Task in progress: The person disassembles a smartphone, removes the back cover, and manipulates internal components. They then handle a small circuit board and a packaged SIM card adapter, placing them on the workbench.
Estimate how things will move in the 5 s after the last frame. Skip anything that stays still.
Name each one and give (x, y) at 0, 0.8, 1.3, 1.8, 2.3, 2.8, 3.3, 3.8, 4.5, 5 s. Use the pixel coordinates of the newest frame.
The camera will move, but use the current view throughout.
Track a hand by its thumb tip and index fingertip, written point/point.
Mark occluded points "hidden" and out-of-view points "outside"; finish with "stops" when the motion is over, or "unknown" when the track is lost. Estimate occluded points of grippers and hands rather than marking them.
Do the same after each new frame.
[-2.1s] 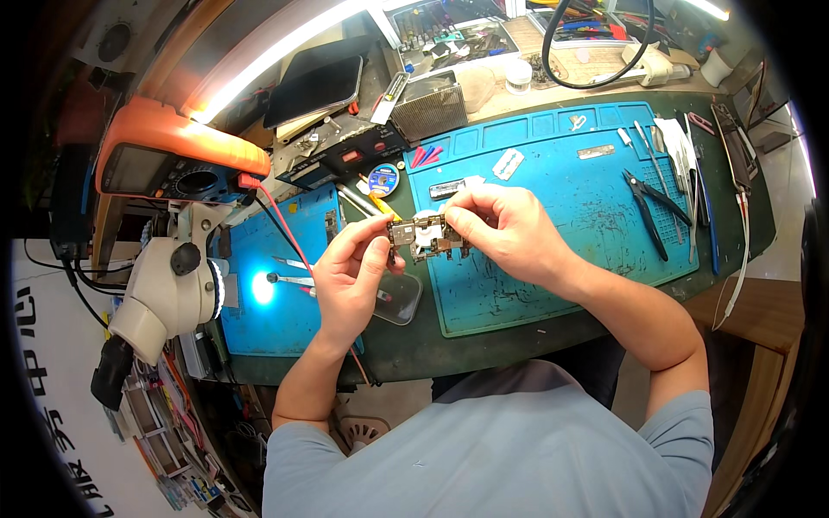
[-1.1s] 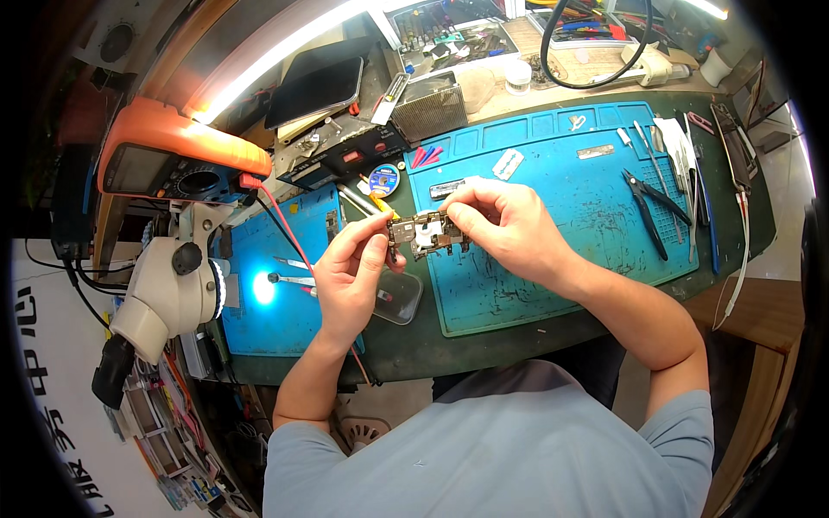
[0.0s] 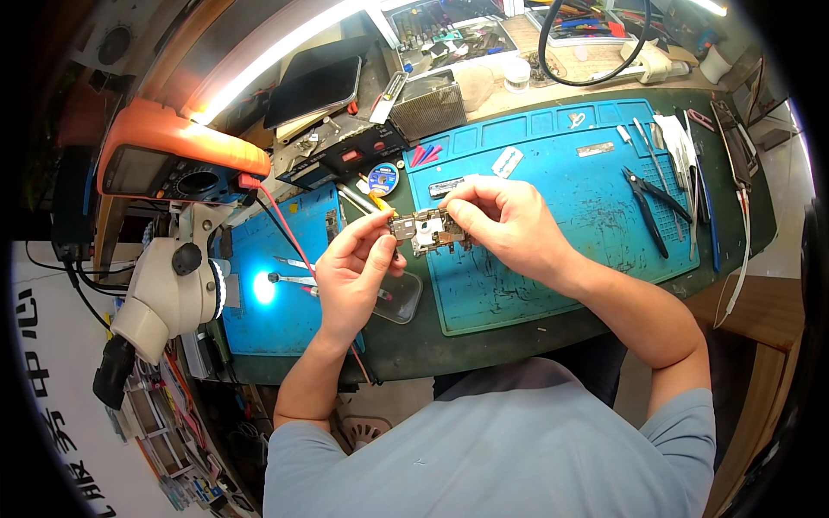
small phone circuit board: (429, 231) (417, 219) (442, 243) (404, 233) (410, 245) (409, 245) (409, 240) (412, 237) stops
left hand: (391, 240)/(390, 212) (381, 235)/(378, 210) (416, 263)/(420, 227) (397, 243)/(384, 217) (393, 245)/(395, 217) (395, 246)/(395, 216) (383, 240)/(391, 207) (363, 231)/(392, 207) (363, 231)/(392, 206) (383, 237)/(393, 211)
right hand: (451, 208)/(447, 210) (445, 218)/(440, 198) (451, 221)/(433, 202) (437, 245)/(425, 225) (440, 251)/(423, 229) (442, 247)/(429, 232) (440, 242)/(429, 218) (444, 234)/(432, 214) stops

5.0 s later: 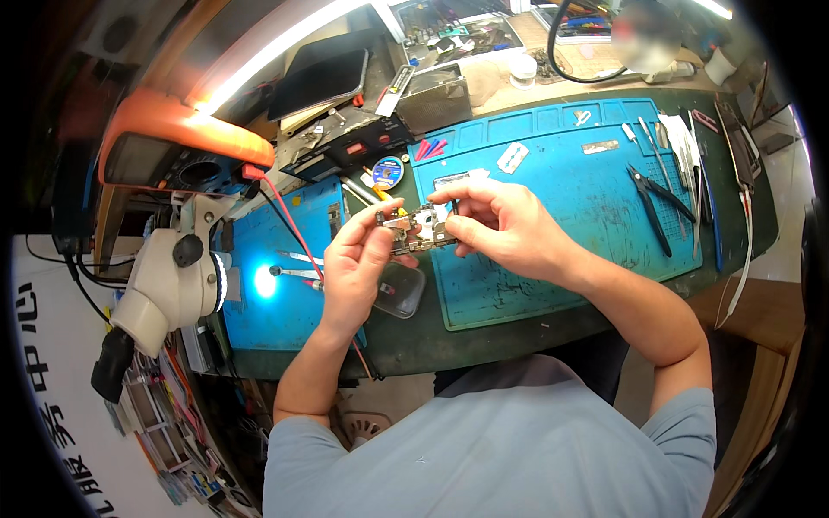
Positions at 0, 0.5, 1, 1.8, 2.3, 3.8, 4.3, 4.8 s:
small phone circuit board: (418, 229) (367, 252) (301, 254) (269, 302) (311, 220) (317, 227) stops
left hand: (388, 230)/(397, 204) (344, 270)/(338, 256) (291, 271)/(280, 255) (277, 316)/(265, 310) (305, 237)/(297, 214) (209, 203)/(191, 181) (254, 120)/(253, 99) (209, 238)/(217, 211)
right hand: (450, 227)/(436, 205) (456, 215)/(441, 201) (462, 203)/(449, 200) (521, 219)/(510, 212) (599, 257)/(592, 247) (625, 277)/(612, 268) (632, 263)/(620, 254) (642, 257)/(632, 246)

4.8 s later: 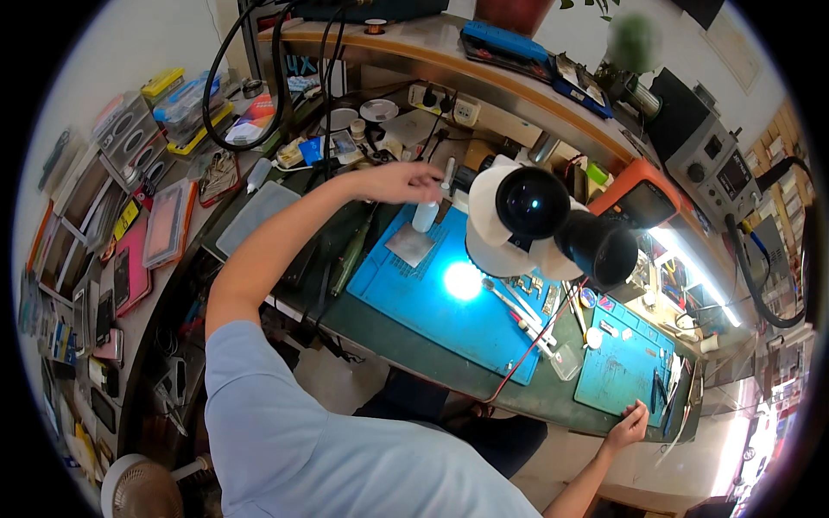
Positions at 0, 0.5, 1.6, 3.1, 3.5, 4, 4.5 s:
small translucent plastic bottle: (425, 214) (455, 245) (446, 284) stops
red and silver packet: hidden hidden hidden hidden (420, 119) (400, 139) (374, 227)
left hand: (439, 194)/(444, 180) (455, 256)/(464, 220) (438, 289)/(438, 242) (418, 154)/(418, 151) (421, 110)/(415, 111) (387, 117)/(390, 123) (354, 201)/(358, 205)

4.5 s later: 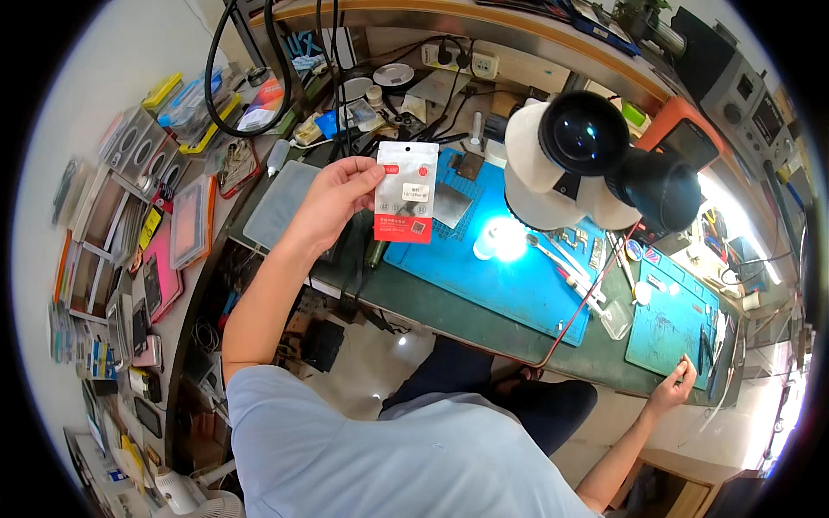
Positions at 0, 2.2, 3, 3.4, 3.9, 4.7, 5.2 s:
red and silver packet: (405, 192) (409, 211) (421, 267) (444, 301) (440, 127) (462, 105) (462, 105)
clear bubble wrap pouch: (438, 88) (438, 88) (438, 88) (438, 88) (438, 88) (435, 76) (409, 58)
left hand: (380, 166)/(386, 171) (385, 188)/(388, 189) (407, 250)/(403, 248) (428, 282)/(424, 273) (429, 102)/(426, 99) (419, 84)/(429, 77) (373, 60)/(372, 64)
right hand: (685, 366)/(686, 358) (685, 365)/(683, 357) (686, 366)/(685, 358) (606, 362)/(615, 342) (656, 368)/(662, 355) (650, 368)/(654, 357) (650, 367)/(653, 357)

